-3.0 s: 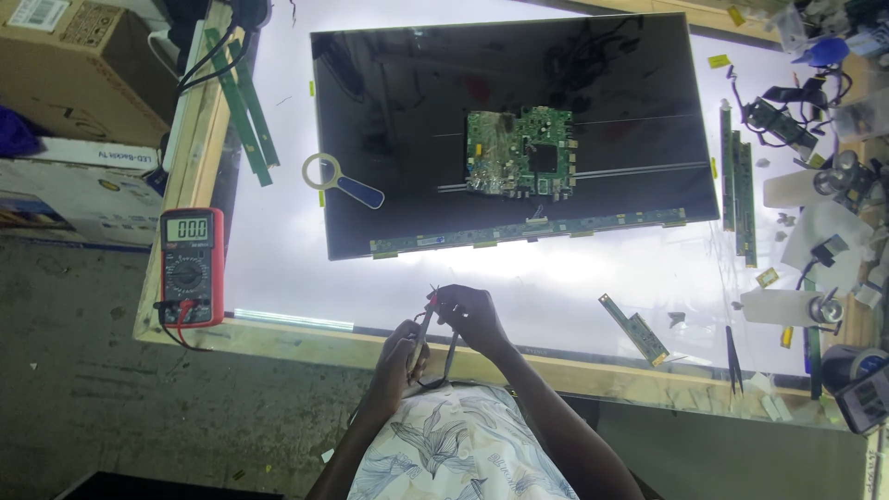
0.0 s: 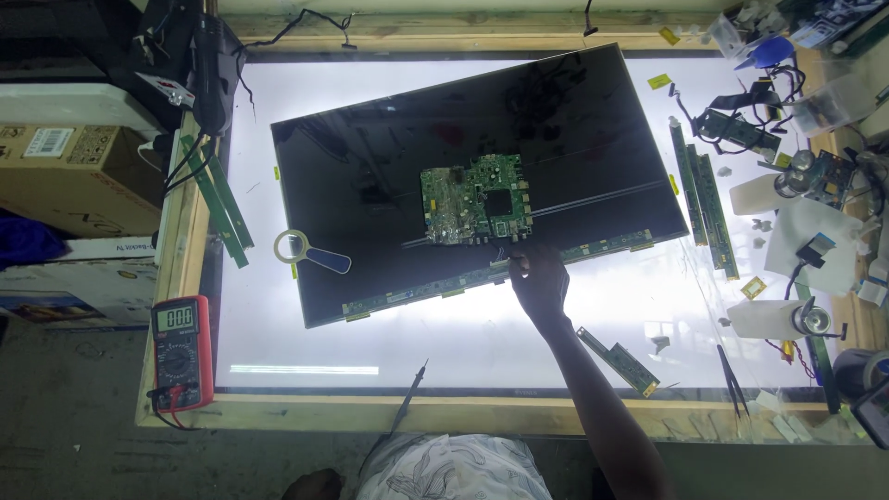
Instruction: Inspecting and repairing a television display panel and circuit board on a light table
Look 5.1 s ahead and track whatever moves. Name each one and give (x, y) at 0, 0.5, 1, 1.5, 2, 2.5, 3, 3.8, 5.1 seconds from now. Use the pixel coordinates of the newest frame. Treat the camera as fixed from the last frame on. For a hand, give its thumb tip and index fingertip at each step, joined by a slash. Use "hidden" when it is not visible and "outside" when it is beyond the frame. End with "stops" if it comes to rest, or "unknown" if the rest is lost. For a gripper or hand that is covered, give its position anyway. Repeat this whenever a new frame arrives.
magnifying glass with blue handle: (308, 253) (308, 253) (308, 253) (308, 253) (308, 253) (308, 253) (308, 253) (308, 253) (185, 222)
left hand: (344, 474)/(339, 490) (460, 307)/(466, 294) (511, 259)/(512, 258) (501, 265)/(504, 260) (495, 266)/(516, 260) (495, 262)/(513, 256) (500, 261)/(512, 260) (458, 284)/(476, 273) (193, 223)/(184, 228)
right hand: (522, 260)/(514, 261) (509, 283)/(513, 268) (519, 287)/(520, 267) (524, 288)/(524, 267) (525, 288)/(523, 265) (517, 290)/(515, 269) (521, 292)/(517, 273) (514, 289)/(510, 270) (510, 292)/(510, 269)

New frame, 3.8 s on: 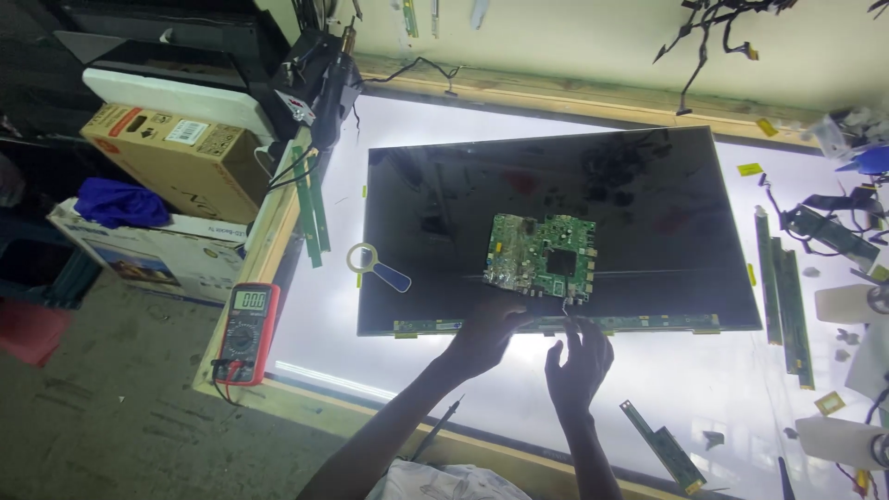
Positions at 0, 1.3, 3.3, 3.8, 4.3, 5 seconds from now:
black television display panel: (553, 236) (553, 236) (553, 236) (553, 236) (553, 236) (530, 246)
green TV main circuit board: (540, 256) (540, 256) outside outside outside outside
magnifying glass with blue handle: (376, 267) (279, 217) hidden (286, 249) stops
left hand: (510, 324)/(530, 317) (286, 219)/(278, 222) unknown
right hand: (565, 342)/(565, 322) (560, 344)/(565, 321) outside outside outside (757, 338)/(748, 324)

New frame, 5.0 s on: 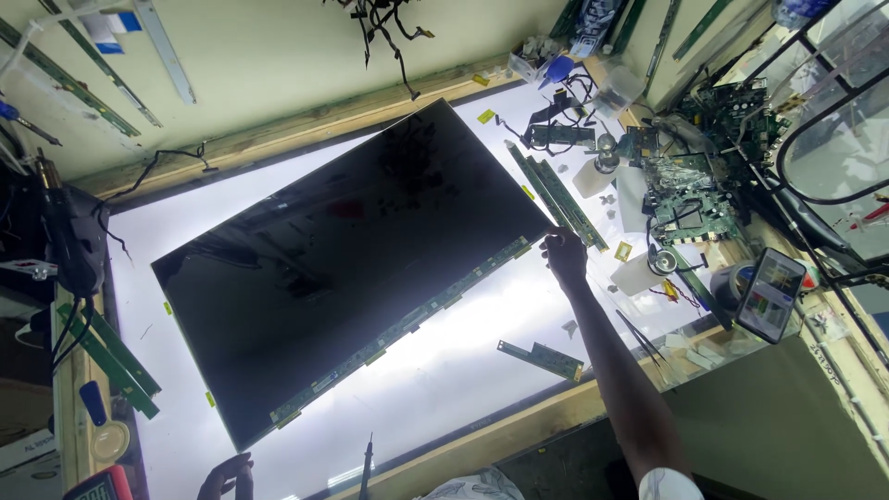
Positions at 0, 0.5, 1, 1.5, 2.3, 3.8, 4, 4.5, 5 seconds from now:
black television display panel: (350, 271) (358, 274) (354, 274) (355, 269) (362, 272) (351, 190) (353, 186) (343, 188) (339, 191)
right hand: (551, 240)/(543, 232) (548, 219)/(557, 222) (548, 224)/(549, 239) (546, 227)/(551, 248) (551, 219)/(552, 233) (546, 97)/(567, 82) (544, 95)/(564, 85) (544, 90)/(565, 77) (413, 256)/(428, 233)

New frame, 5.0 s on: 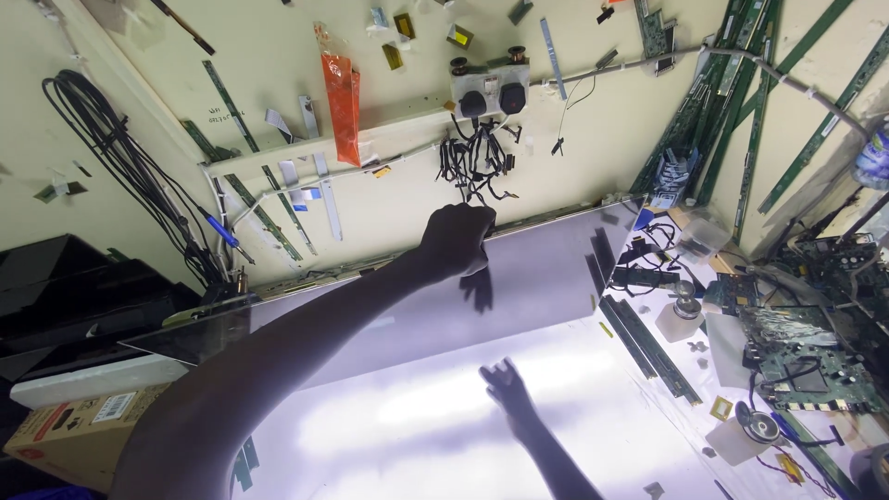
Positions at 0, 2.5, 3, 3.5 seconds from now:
black television display panel: (424, 312) (452, 419) (439, 409) (431, 385)
right hand: (483, 376)/(501, 357) (433, 300)/(441, 294) (434, 290)/(438, 278) (425, 343)/(425, 327)

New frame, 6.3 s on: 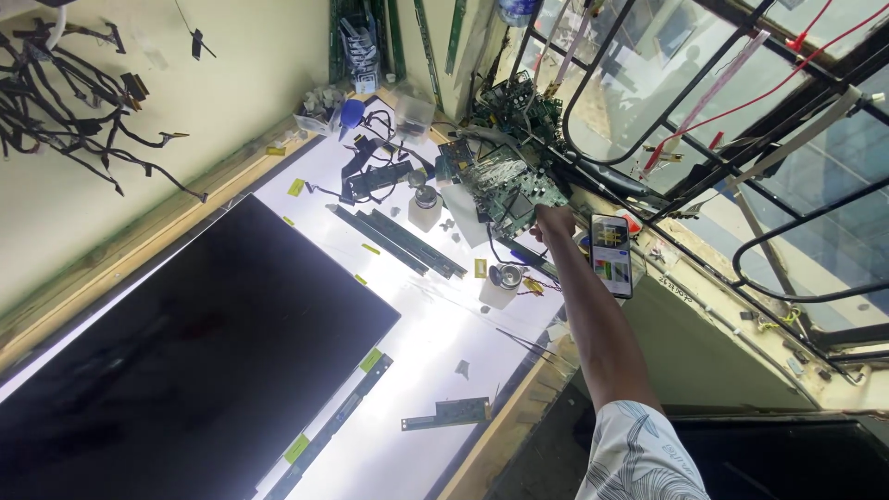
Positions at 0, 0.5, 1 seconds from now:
green TV main circuit board: (514, 192) (515, 169) (494, 257)
right hand: (537, 210)/(544, 215) (550, 172)/(567, 183) (557, 286)/(569, 295)

